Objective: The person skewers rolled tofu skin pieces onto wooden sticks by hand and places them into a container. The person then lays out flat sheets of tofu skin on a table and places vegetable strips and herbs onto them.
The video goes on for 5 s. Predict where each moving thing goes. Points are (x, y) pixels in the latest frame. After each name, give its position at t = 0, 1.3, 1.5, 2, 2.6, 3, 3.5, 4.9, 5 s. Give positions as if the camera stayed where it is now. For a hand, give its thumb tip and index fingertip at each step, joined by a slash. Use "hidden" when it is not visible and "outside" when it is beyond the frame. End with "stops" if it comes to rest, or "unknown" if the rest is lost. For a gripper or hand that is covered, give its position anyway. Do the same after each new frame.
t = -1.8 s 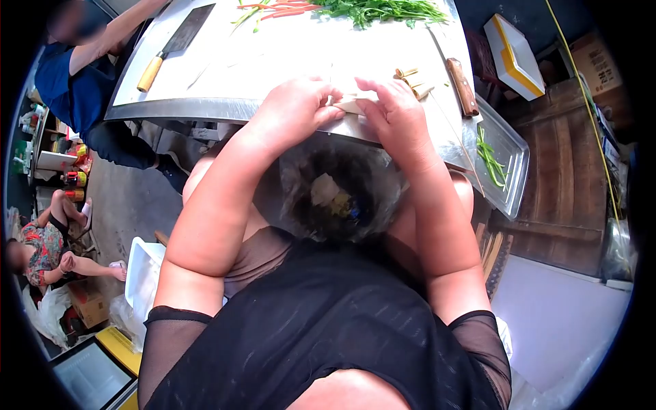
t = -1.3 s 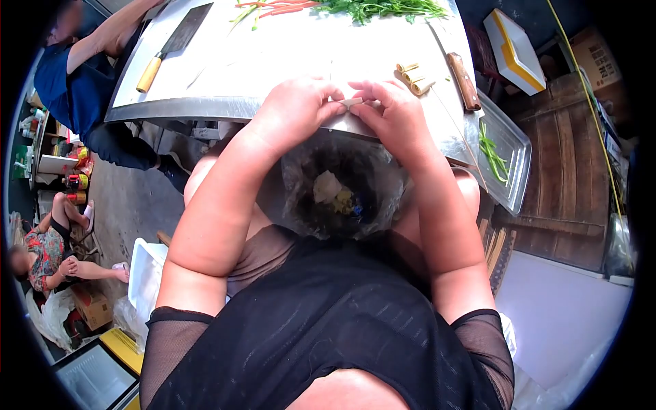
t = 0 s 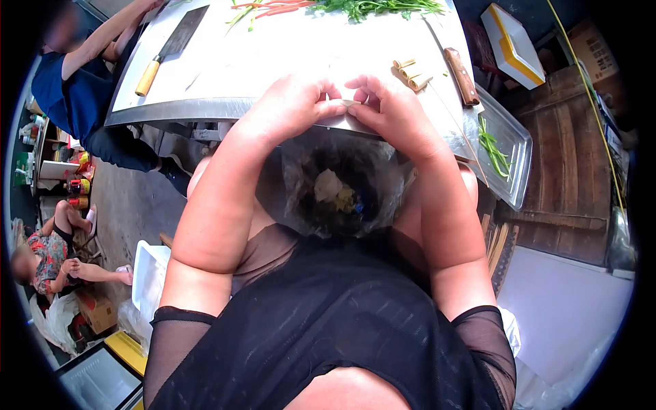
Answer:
small tofu skin roll: (347, 104) (346, 110) (357, 103) (355, 88) (349, 100) (358, 85) (339, 69) hidden hidden
wooden skewer threaded with tofu skin rolls: (418, 82) (418, 82) (418, 82) (418, 82) (418, 82) (418, 82) hidden (366, 127) (366, 126)
left hand: (340, 109)/(332, 100) (340, 119)/(341, 100) (342, 103)/(341, 91) (344, 92)/(339, 78) (346, 109)/(347, 89) (353, 88)/(355, 74) (340, 71)/(337, 44) (333, 73)/(323, 67) (332, 71)/(323, 66)
right hand: (356, 106)/(352, 87) (357, 112)/(357, 106) (357, 106)/(359, 93) (359, 92)/(360, 80) (365, 103)/(362, 94) (361, 97)/(364, 90) (365, 78)/(361, 65) (396, 149)/(394, 143) (397, 148)/(396, 144)

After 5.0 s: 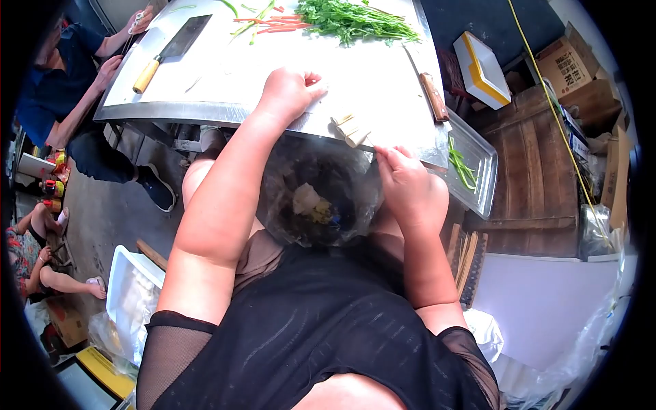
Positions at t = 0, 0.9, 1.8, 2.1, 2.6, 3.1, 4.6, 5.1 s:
small tofu skin roll: hidden (321, 89) (353, 130) (369, 132) (343, 127) (279, 140) (308, 167) (331, 187)
wooden skewer threaded with tofu skin rolls: (355, 135) (339, 109) (353, 181) (366, 180) (352, 160) (305, 165) (343, 211) (365, 236)
plain wooden skewer: hidden hidden hidden (468, 256) (438, 241) (347, 198) (362, 224) (373, 235)
left hand: (326, 88)/(317, 83) (321, 85)/(320, 80) (350, 134)/(354, 124) (366, 147)/(369, 129) (343, 126)/(352, 115) (296, 140)/(302, 122) (322, 159)/(334, 138) (349, 185)/(363, 161)
right hand: (381, 155)/(380, 151) (360, 124)/(361, 122) (457, 271)/(459, 270) (460, 275)/(458, 276) (441, 239)/(438, 223) (376, 238)/(370, 224) (377, 252)/(373, 235) (381, 254)/(377, 237)

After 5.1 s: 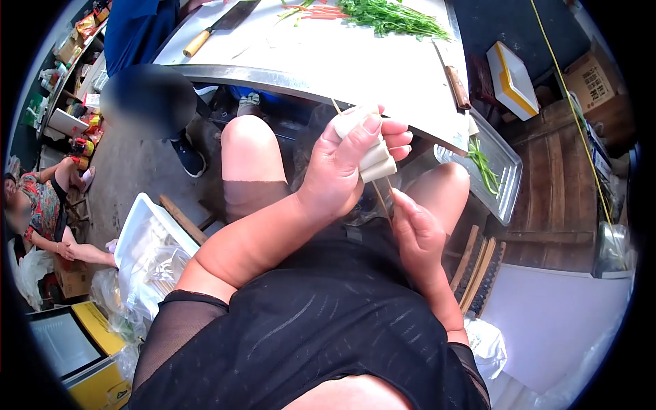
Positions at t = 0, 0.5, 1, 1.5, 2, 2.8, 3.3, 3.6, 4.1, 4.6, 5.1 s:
small tofu skin roll: (351, 122) (364, 131) hidden hidden hidden hidden hidden hidden hidden hidden hidden
wooden skewer threaded with tofu skin rolls: (377, 168) (381, 177) (146, 336) (153, 276) hidden hidden hidden hidden hidden hidden hidden
plain wooden skewer: (387, 181) (239, 310) (161, 367) (181, 294) hidden hidden hidden hidden hidden hidden hidden
left hand: (366, 118)/(381, 106) (374, 132)/(385, 118) (133, 321)/(131, 299) (146, 266)/(144, 266) (149, 261)/(141, 261) (182, 392)/(176, 401) outside outside outside (317, 207)/(296, 206) (282, 131)/(276, 131)
right hand: (394, 211)/(392, 193) (398, 192)/(396, 177) (346, 208)/(340, 195) (366, 210)/(361, 198) (366, 210)/(362, 199) (366, 176)/(362, 171) (367, 186)/(366, 179) (366, 189)/(364, 183) (366, 193)/(364, 186) (408, 189)/(410, 182) (485, 171)/(488, 165)

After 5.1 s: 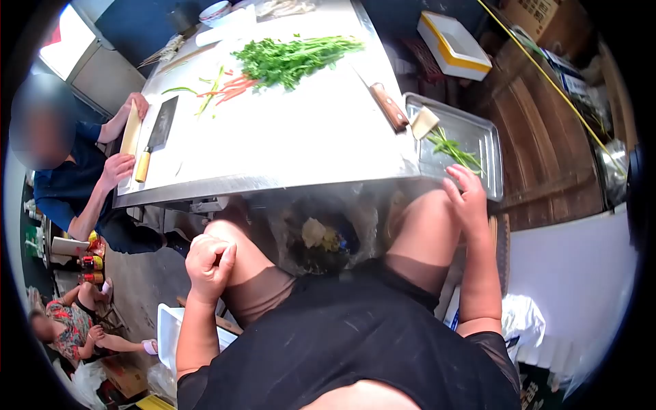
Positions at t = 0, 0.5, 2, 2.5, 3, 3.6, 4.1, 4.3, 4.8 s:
long folded tofu skin sheet: hidden (287, 32) (302, 34) (298, 33) (271, 14) (243, 97) (254, 147) stops
left hand: (232, 247)/(227, 251) (260, 138)/(262, 124) (258, 136)/(258, 122) (258, 136)/(258, 123) (257, 136)/(258, 123) (191, 116)/(243, 97) (177, 143)/(223, 111) (185, 146)/(227, 111) (200, 140)/(215, 122)
right hand: (446, 181)/(448, 171) (325, 25)/(322, 24) (333, 11)/(334, 11) (332, 28)/(334, 20) outside (184, 59)/(191, 42) (268, 144)/(280, 108) (231, 138)/(250, 107) (275, 150)/(263, 135)

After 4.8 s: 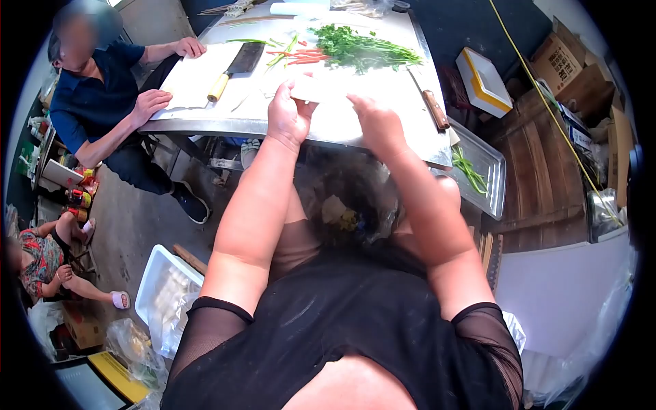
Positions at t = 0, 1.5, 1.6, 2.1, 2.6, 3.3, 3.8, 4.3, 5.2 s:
long folded tofu skin sheet: (330, 100) (377, 105) (373, 115) (368, 117) (357, 112) (351, 106) (349, 109) (345, 106) (352, 109)
left hand: (293, 78)/(307, 70) (347, 101)/(345, 84) (338, 103)/(333, 85) (329, 104)/(320, 91) (325, 96)/(325, 84) (313, 108)/(318, 90) (309, 113)/(307, 107) (312, 103)/(311, 101) (321, 91)/(323, 87)
right hand: (357, 109)/(349, 94) (408, 132)/(411, 128) (430, 128)/(433, 118) (433, 113)/(436, 100) (393, 123)/(395, 108) (395, 111)/(392, 106) (394, 111)/(392, 106) (375, 109)/(371, 102) (330, 103)/(336, 104)

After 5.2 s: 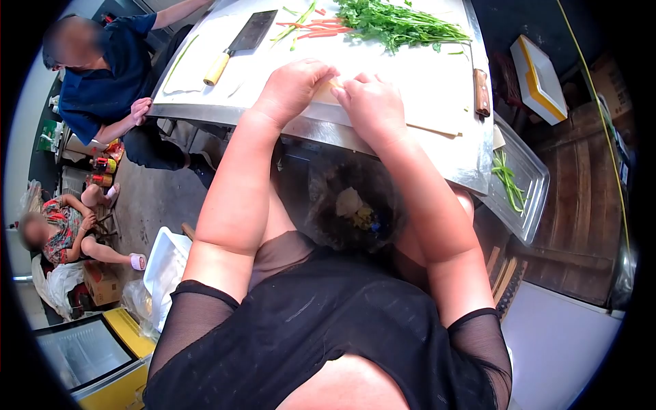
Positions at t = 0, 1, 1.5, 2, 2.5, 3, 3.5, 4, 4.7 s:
long folded tofu skin sheet: (367, 102) (376, 92) (386, 83) (385, 75) (387, 73) (406, 77) stops
left hand: (327, 77)/(330, 72) (319, 58)/(325, 55) (329, 40)/(329, 37) (333, 39)/(338, 37) (364, 74)/(355, 49) (385, 92)/(392, 78) (387, 79)/(375, 68) (391, 86)/(374, 76) (390, 87)/(379, 78)
right hand: (338, 93)/(347, 93) (443, 111)/(442, 107) (445, 74)/(449, 71) (443, 72)/(442, 60) (393, 108)/(414, 75) (443, 98)/(440, 87) (423, 97)/(433, 80) stops

